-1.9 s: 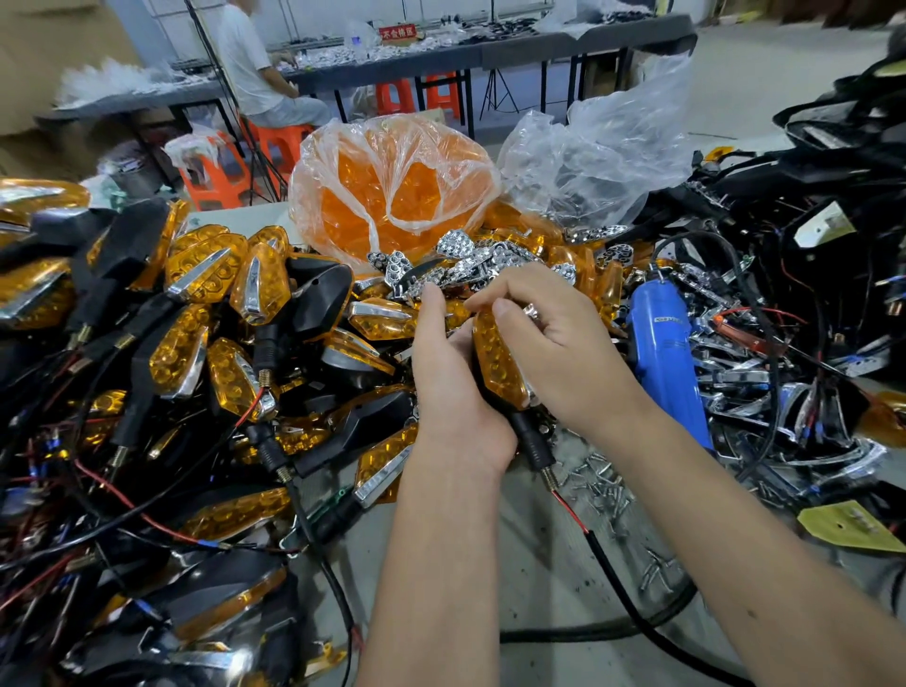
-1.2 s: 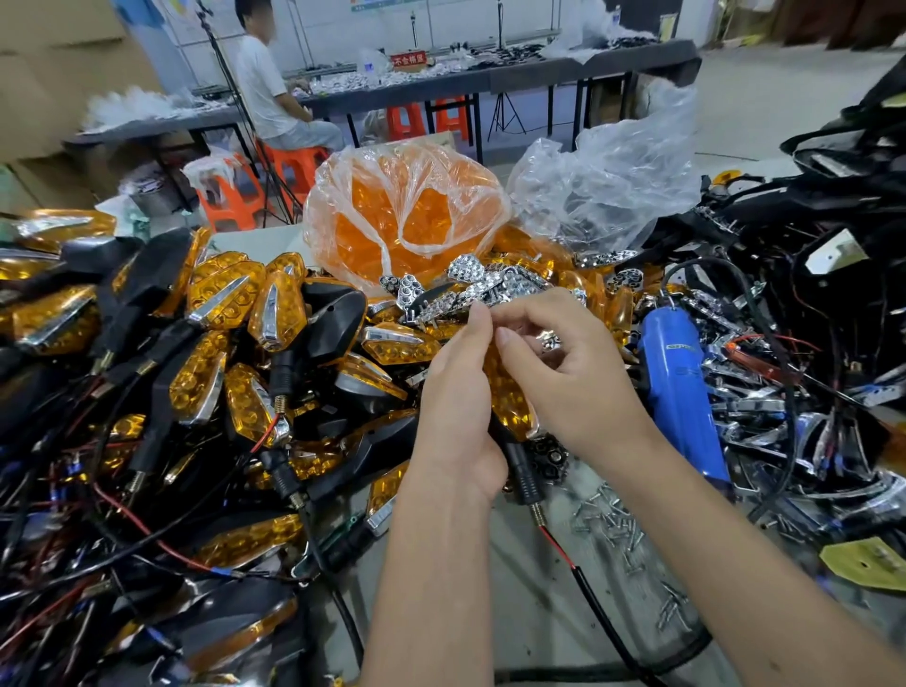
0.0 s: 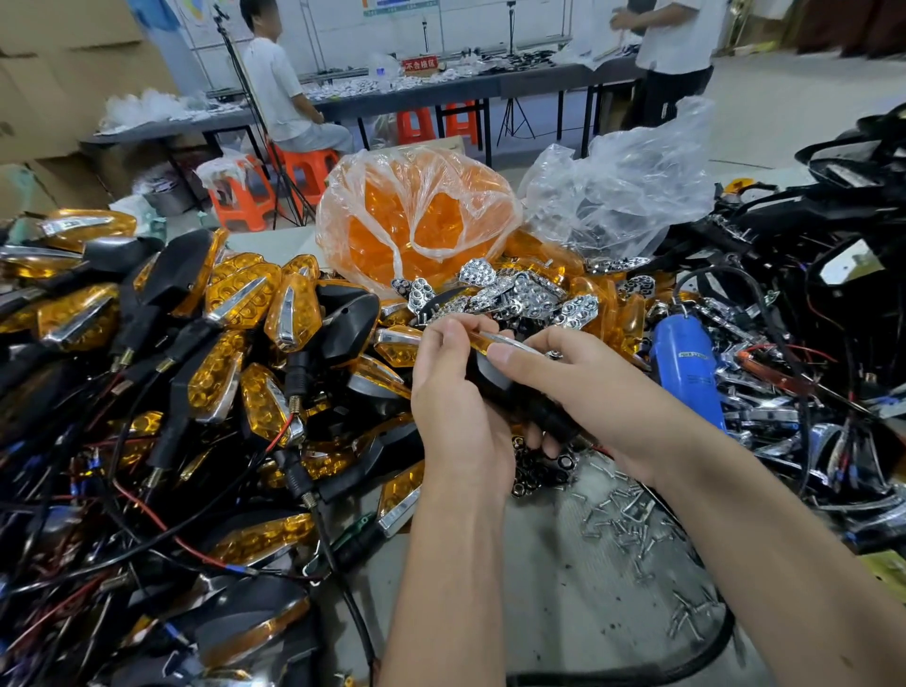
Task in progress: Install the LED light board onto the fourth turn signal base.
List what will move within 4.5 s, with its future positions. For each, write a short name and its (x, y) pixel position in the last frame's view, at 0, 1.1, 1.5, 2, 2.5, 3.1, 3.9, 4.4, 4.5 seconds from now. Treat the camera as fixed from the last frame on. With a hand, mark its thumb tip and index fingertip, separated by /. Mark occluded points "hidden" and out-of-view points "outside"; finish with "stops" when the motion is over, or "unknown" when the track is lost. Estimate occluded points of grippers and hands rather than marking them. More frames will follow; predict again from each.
black turn signal with orange lens and cable: (510, 374) (526, 344) (549, 344) (540, 334) (541, 336) (566, 327) (566, 331) (527, 342) (525, 341)
left hand: (448, 325)/(487, 334) (520, 335)/(527, 342) (528, 340)/(527, 306) (487, 316)/(517, 297) (498, 334)/(523, 307) (515, 311)/(537, 287) (542, 326)/(527, 279) (521, 323)/(492, 313) (517, 329)/(493, 311)
right hand: (490, 347)/(507, 368) (520, 349)/(540, 336) (560, 315)/(559, 312) (526, 331)/(550, 323) (518, 355)/(551, 320) (550, 338)/(571, 317) (574, 304)/(574, 365) (530, 371)/(521, 316) (516, 375)/(516, 321)

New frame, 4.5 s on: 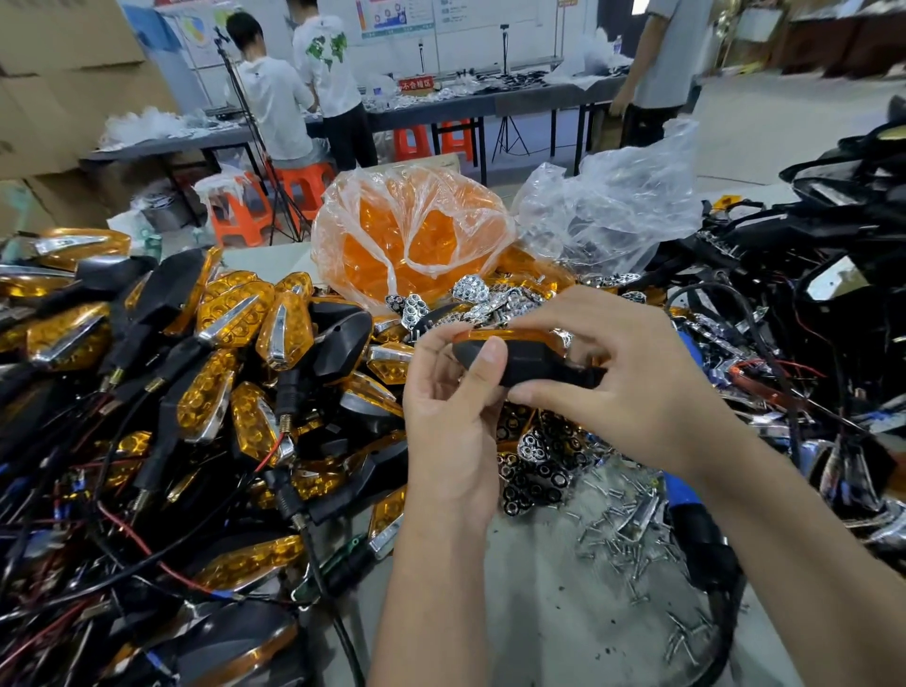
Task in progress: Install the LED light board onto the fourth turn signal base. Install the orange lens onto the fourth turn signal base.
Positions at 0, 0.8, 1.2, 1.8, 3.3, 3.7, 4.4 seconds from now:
black turn signal with orange lens and cable: (515, 358) (516, 358) (511, 360) (515, 361) (526, 369) (532, 366) (533, 349)
left hand: (507, 347)/(484, 329) (497, 354)/(489, 326) (492, 354)/(488, 329) (474, 350)/(471, 326) (508, 340)/(505, 336) (497, 340)/(502, 362) (493, 331)/(504, 312)
right hand: (506, 393)/(506, 339) (501, 386)/(509, 329) (495, 385)/(507, 338) (500, 390)/(515, 344) (511, 364)/(510, 373) (497, 385)/(504, 355) (507, 358)/(509, 310)

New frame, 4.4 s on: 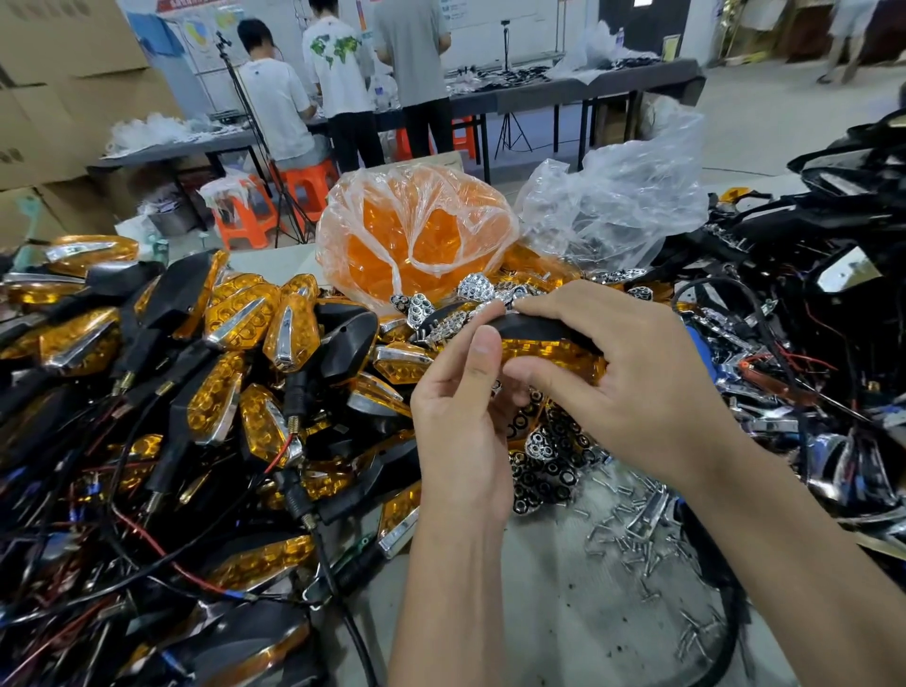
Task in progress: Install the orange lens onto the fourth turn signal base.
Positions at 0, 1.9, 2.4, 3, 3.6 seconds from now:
black turn signal with orange lens and cable: (539, 347) (523, 437) (503, 411) stops
left hand: (499, 329)/(509, 311) (409, 353)/(457, 404) (386, 356)/(458, 392) (384, 359)/(460, 402) (385, 345)/(452, 394)
right hand: (513, 356)/(515, 308) (491, 386)/(512, 400) (511, 435)/(492, 399) (504, 464)/(489, 400) (487, 448)/(483, 399)

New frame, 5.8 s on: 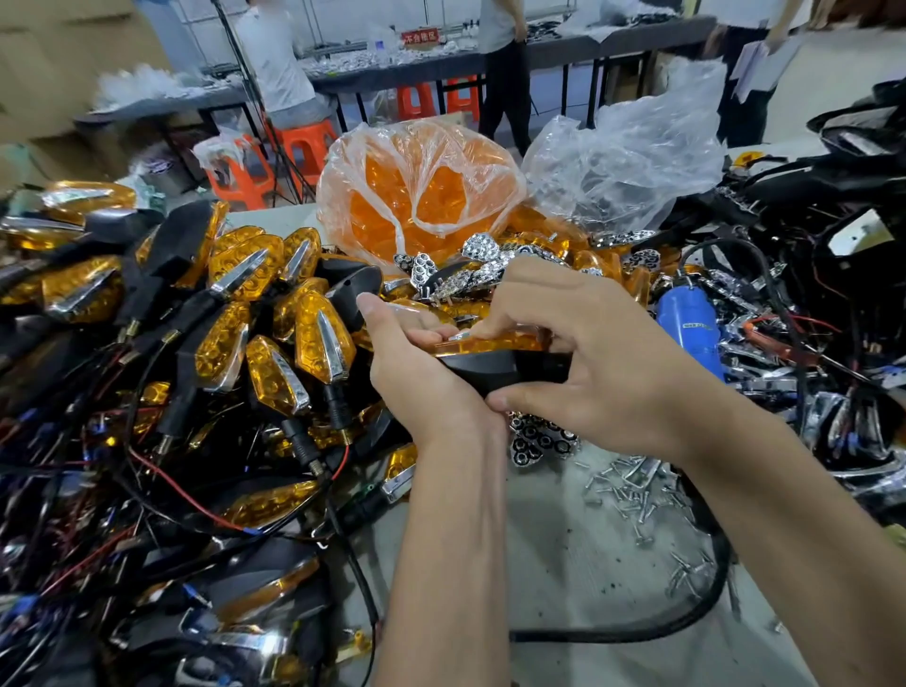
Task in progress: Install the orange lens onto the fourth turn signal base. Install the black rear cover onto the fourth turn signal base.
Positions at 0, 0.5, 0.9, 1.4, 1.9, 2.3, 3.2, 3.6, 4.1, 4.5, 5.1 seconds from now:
black turn signal with orange lens and cable: (491, 361) (491, 371) (535, 298) (550, 285) (498, 363) (469, 360) (492, 358) (516, 370) (531, 368) (543, 370) (543, 370)
small silver screw: hidden hidden hidden hidden hidden hidden hidden (559, 302) (546, 294) (559, 324) (551, 323)
right hand: (491, 404)/(495, 354) (481, 329)/(479, 345) (510, 340)/(531, 274) (530, 305)/(545, 265) (555, 332)/(592, 363) (576, 470)/(599, 451) (588, 383)/(577, 386) (566, 303)/(566, 299) (552, 301)/(553, 298) (566, 319)/(553, 324) (558, 316)/(549, 321)

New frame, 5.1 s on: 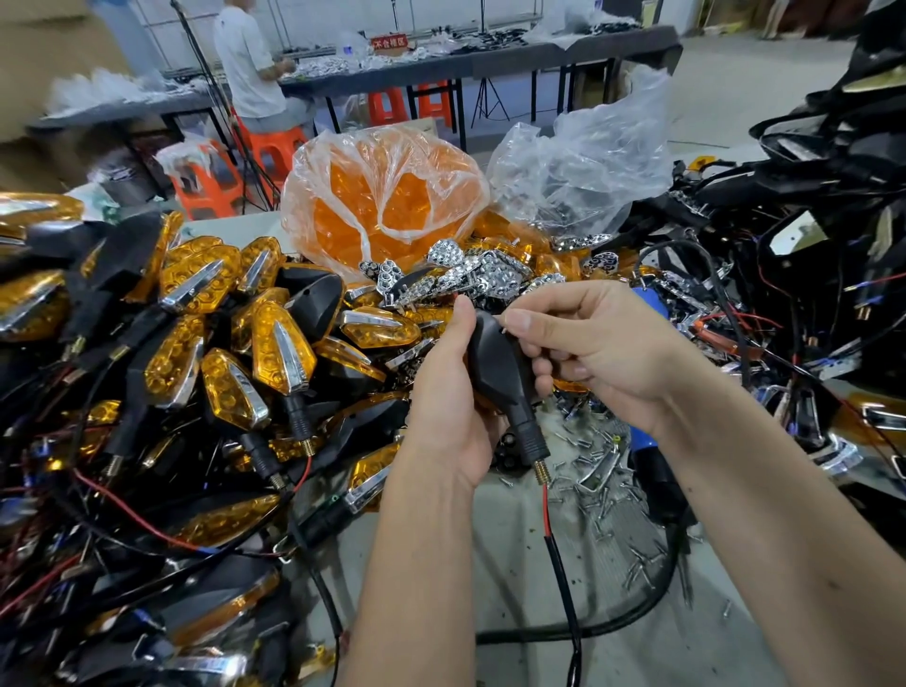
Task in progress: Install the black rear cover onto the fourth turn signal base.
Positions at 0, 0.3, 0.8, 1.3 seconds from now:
left hand: (475, 294)/(535, 331) (474, 296)/(535, 336) (484, 298)/(550, 346) (462, 303)/(514, 327)
right hand: (510, 321)/(502, 326) (503, 326)/(500, 330) (516, 339)/(533, 337) (614, 285)/(656, 294)

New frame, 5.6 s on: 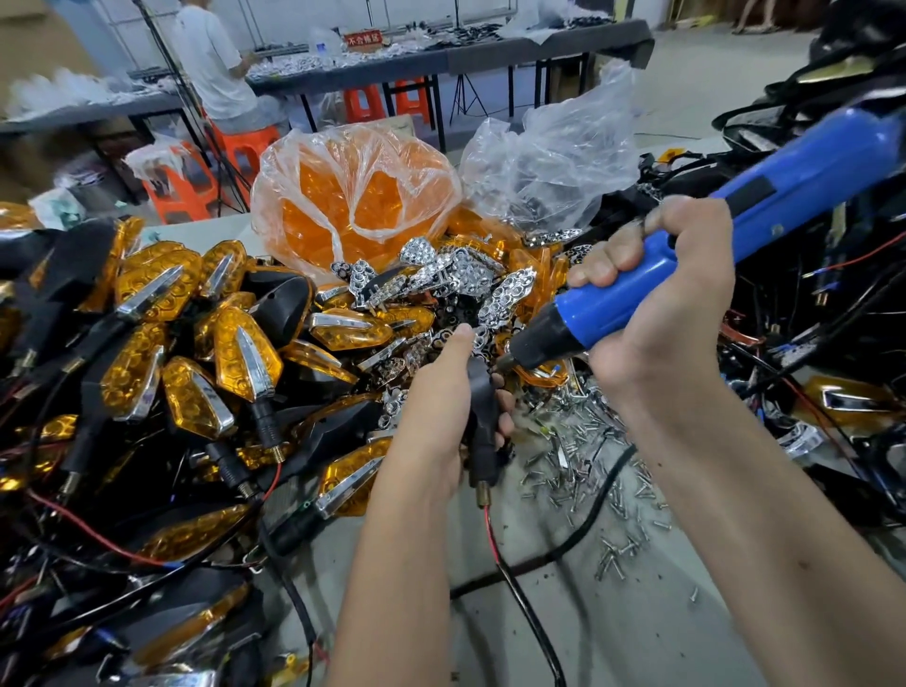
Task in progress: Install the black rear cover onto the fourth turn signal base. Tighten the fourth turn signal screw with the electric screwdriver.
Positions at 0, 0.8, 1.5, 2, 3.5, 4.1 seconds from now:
black turn signal with orange lens and cable: (481, 411) (484, 374) (463, 361) (135, 359) (220, 309) (220, 309)
blue electric screwdriver: (701, 244) (630, 299) (593, 321) stops
left hand: (471, 324)/(498, 384) (451, 332)/(488, 340) (392, 294)/(466, 335) (220, 348)/(236, 388) (458, 336)/(463, 338) (464, 337)/(469, 335)
right hand: (635, 224)/(637, 238) (585, 287)/(637, 274) (428, 340)/(472, 365) (371, 218)/(373, 248) (538, 300)/(527, 302) (560, 313)/(535, 263)

